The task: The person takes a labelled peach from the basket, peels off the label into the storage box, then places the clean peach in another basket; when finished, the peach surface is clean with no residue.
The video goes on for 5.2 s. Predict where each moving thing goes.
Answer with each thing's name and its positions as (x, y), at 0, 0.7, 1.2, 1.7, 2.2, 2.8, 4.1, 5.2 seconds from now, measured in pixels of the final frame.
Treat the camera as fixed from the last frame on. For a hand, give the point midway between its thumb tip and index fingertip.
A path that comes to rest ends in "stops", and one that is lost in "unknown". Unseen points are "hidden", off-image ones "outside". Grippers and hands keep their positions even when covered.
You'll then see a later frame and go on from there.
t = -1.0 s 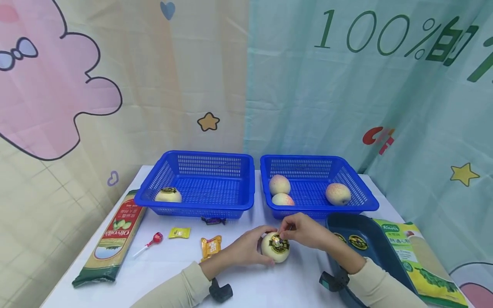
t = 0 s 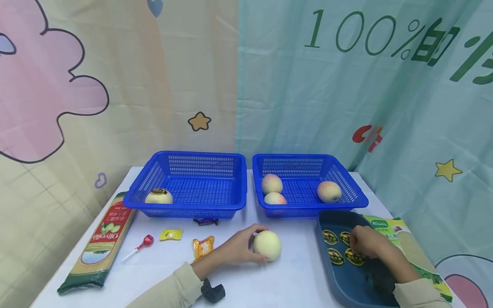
pale yellow peach: (267, 246) (274, 236) (298, 169) (301, 184) (301, 200) stops
pink and yellow peach: (159, 199) (159, 199) (159, 199) (159, 199) (159, 199) (159, 199) (159, 199) (209, 170)
black and gold oval label: (159, 191) (159, 191) (159, 191) (159, 191) (159, 191) (159, 191) (160, 191) (210, 162)
left hand: (266, 246) (274, 236) (298, 171) (301, 186) (302, 200) (254, 176) (132, 201) (132, 200)
right hand: (356, 251) (354, 196) (358, 194) (358, 197) (358, 195) (359, 190) (160, 197) (209, 171)

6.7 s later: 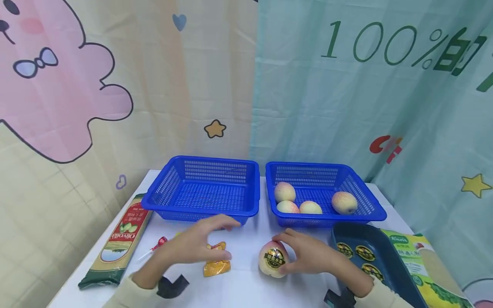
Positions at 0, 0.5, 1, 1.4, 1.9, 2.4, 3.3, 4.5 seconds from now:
pink and yellow peach: (273, 259) (275, 258) (275, 258) (274, 257) (275, 256) (275, 256) (275, 256) (311, 164)
black and gold oval label: (274, 258) (275, 253) (288, 254) (359, 254) (360, 294) stops
left hand: (232, 236) (273, 258) (273, 258) (273, 258) (273, 256) (272, 256) (272, 257) (307, 164)
right hand: (273, 258) (276, 248) (291, 246) (358, 249) (356, 287) (354, 289) unknown

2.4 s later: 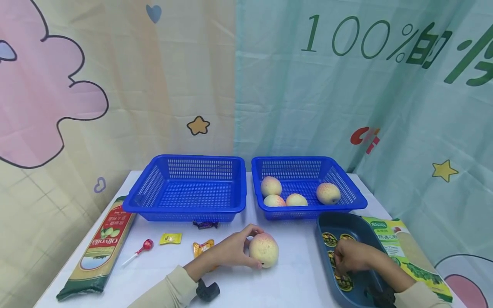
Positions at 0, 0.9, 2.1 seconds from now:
pink and yellow peach: (263, 251) (264, 250) (296, 158)
left hand: (261, 250) (262, 252) (292, 159)

